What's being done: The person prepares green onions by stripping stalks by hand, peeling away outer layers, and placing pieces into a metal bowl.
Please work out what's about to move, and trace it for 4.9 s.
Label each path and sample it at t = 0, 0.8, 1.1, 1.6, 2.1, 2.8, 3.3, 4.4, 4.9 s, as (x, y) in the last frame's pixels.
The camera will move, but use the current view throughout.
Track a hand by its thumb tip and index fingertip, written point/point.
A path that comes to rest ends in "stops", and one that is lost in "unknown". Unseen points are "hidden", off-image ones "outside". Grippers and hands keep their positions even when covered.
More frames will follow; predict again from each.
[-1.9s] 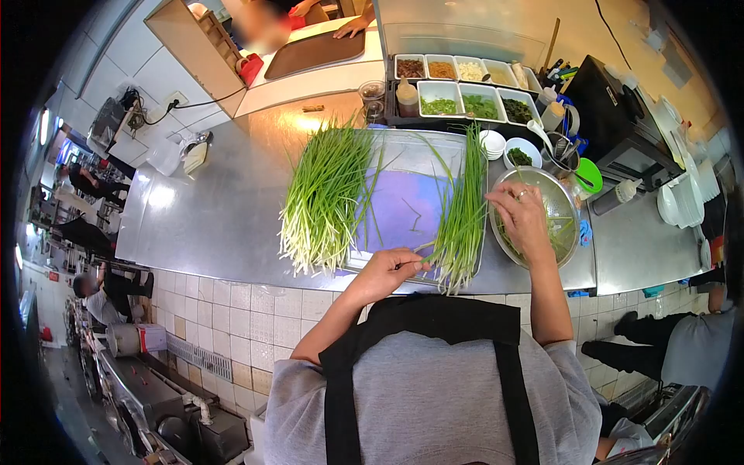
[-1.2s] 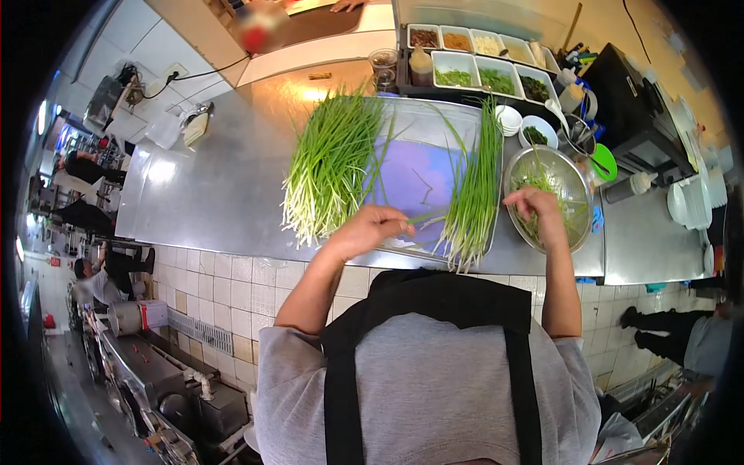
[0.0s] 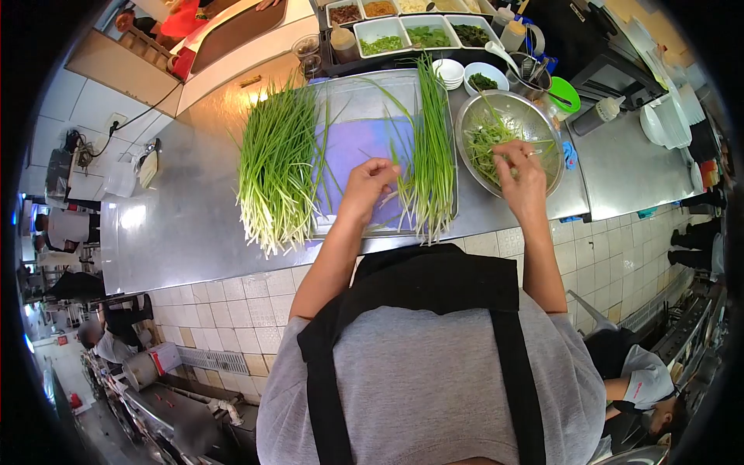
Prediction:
green onion stalk: (398, 172) (411, 183) (410, 187) (398, 193) (395, 193) (407, 191) (399, 192) (396, 192) (391, 197)
left hand: (398, 168)/(396, 171) (397, 175)/(401, 171) (397, 175)/(404, 172) (281, 164)/(270, 151) (375, 200)/(387, 198) (397, 219)/(405, 225) (385, 207)/(393, 213) (372, 200)/(370, 198) (382, 209)/(385, 204)
right hand: (498, 158)/(498, 150) (419, 193)/(419, 198) (422, 203)/(422, 202) (390, 224)/(403, 220) (390, 235)/(397, 229) (457, 174)/(450, 163) (466, 152)/(463, 152) (418, 194)/(416, 190) (386, 199)/(386, 197)

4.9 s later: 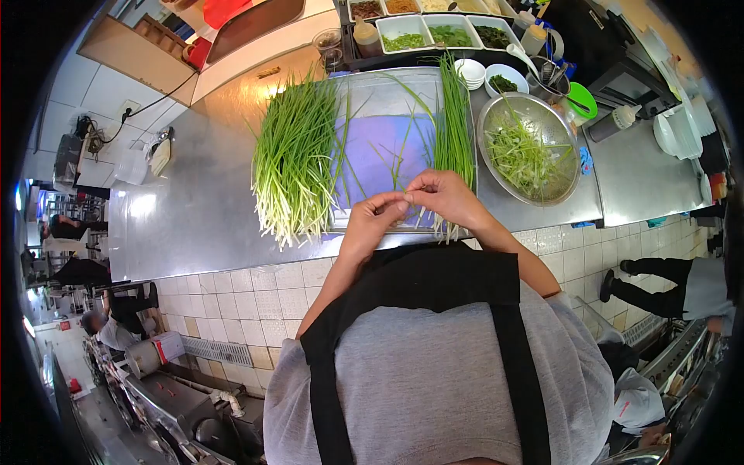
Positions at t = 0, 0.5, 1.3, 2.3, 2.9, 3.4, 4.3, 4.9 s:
left hand: (404, 205)/(406, 200) (388, 180)/(394, 177) (392, 192)/(401, 196) (383, 203)/(391, 208) (387, 214)/(391, 218) (387, 217)/(392, 222) (240, 188)/(240, 188) (256, 192)/(258, 193)
right hand: (408, 195)/(407, 193) (423, 197)/(425, 195) (521, 152)/(522, 147) (400, 204)/(393, 196) (410, 187)/(407, 182) (411, 193)/(407, 189) (494, 117)/(489, 99) (239, 173)/(238, 172)

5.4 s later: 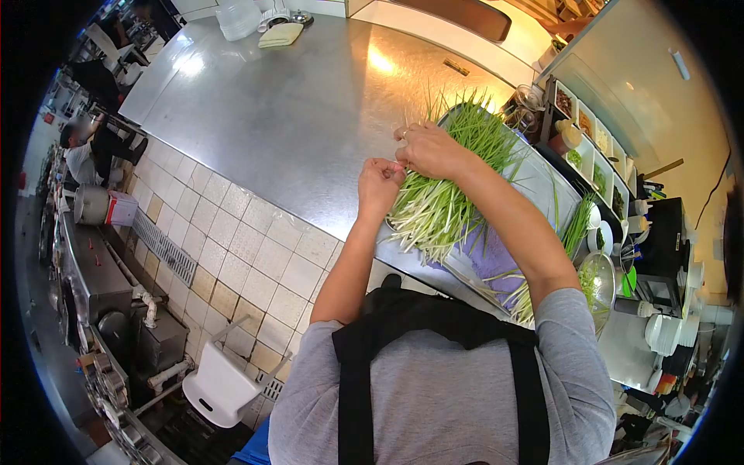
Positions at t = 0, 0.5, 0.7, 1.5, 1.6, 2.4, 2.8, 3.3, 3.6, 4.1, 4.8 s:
green onion stalk: (407, 163) (413, 163) (517, 164) (539, 258) (545, 271) (558, 289) (553, 287) (556, 298) (555, 297) (550, 292) (554, 286)
left hand: (402, 173)/(397, 170) (401, 177)/(397, 173) (397, 171)/(395, 160) (536, 268)/(533, 266) (552, 272)/(548, 272) (559, 287)/(556, 288) (553, 297)/(550, 297) (557, 296)/(554, 297) (553, 296)/(555, 290) stops
right hand: (407, 164)/(406, 161) (409, 160)/(412, 157) (518, 163)/(522, 160) (599, 311)/(600, 308) (585, 306)/(585, 302) (577, 294)/(578, 292) (604, 303)/(605, 300) (564, 311)/(568, 307) (567, 308)/(572, 306) (580, 298)/(581, 298) (557, 295)/(553, 294)

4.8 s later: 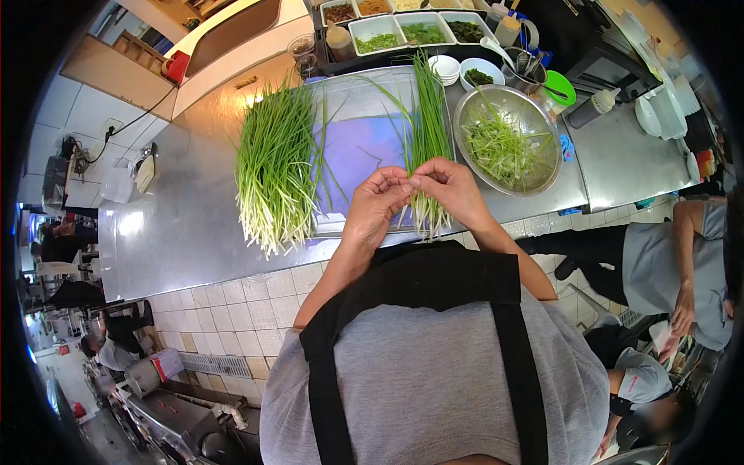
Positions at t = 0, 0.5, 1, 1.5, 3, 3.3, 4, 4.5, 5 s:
green onion stalk: (408, 174) (360, 135) (403, 123) (390, 127) (418, 175) (405, 181) (405, 181) (405, 181) hidden
green onion stalk with a long curved leaf: (408, 114) (408, 114) (408, 114) (408, 114) (408, 114) (408, 114) (400, 101) (392, 110) (426, 107)
left hand: (406, 185)/(403, 174) (370, 139)/(364, 128) (426, 142)/(427, 130) (402, 132)/(398, 121) (386, 200)/(394, 204) (336, 190)/(343, 188) (276, 178)/(271, 168) (376, 137)/(381, 129) (425, 134)/(426, 131)
right hand: (414, 181)/(415, 182) (491, 147)/(485, 148) (495, 149)/(498, 144) (461, 183)/(463, 180) (443, 160)/(442, 155) (482, 124)/(482, 118) (394, 92)/(398, 94) (393, 102)/(392, 106) (443, 156)/(441, 153)

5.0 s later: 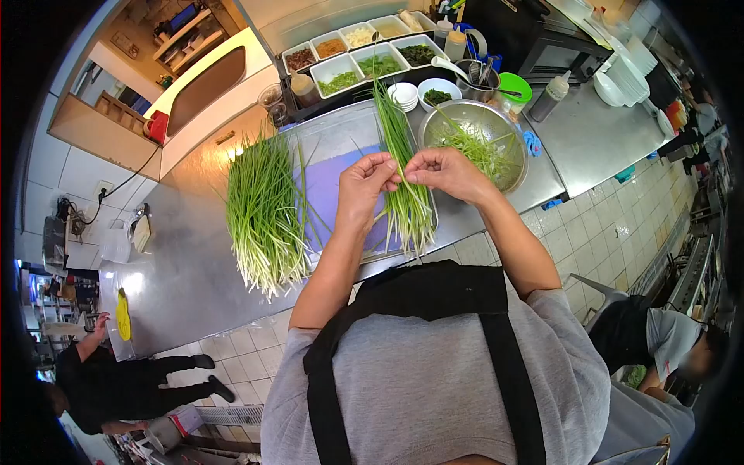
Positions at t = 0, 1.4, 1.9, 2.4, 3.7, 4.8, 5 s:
green onion stalk with a long curved leaf: (387, 137) (406, 140) (434, 136) (431, 155) (435, 157) (433, 165) (436, 166)
left hand: (390, 161)/(392, 159) (417, 157)/(419, 149) (434, 176)/(432, 164) (429, 189)/(428, 185) (397, 221)/(396, 221) (403, 213)/(402, 215) (403, 211)/(402, 213)
right hand: (409, 178)/(408, 176) (446, 181)/(447, 176) (447, 167)/(446, 166) (451, 148)/(451, 151) (493, 147)/(492, 142) (488, 152)/(487, 148) (484, 162)/(482, 149)

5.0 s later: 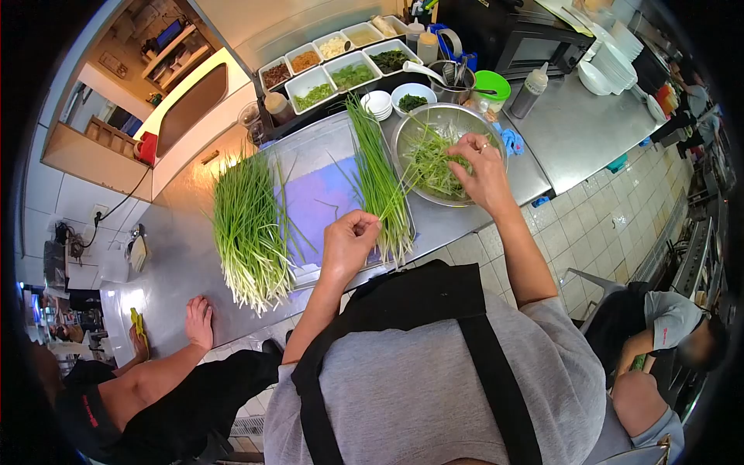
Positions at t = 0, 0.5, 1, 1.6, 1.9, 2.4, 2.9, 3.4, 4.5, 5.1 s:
green onion stalk with a long curved leaf: (406, 177) (413, 194) (416, 196) (404, 189) (405, 186) (408, 185) (401, 199) (370, 213) (363, 215) (348, 207)
left hand: (375, 225)/(374, 226) (378, 226)/(376, 226) (374, 238)/(371, 236) (362, 240)/(361, 240) (364, 241)/(361, 239) (367, 244)/(364, 243) (346, 239)/(346, 238) (271, 234)/(272, 229) (362, 237)/(358, 236) (353, 252)/(354, 237)
right hand: (455, 168)/(451, 155) (432, 176)/(430, 169) (446, 155)/(440, 148) (431, 160)/(423, 150) (428, 163)/(420, 152) (429, 173)/(422, 166) (436, 187)/(429, 180) (449, 156)/(437, 148) (516, 148)/(518, 140) (360, 226)/(354, 228)

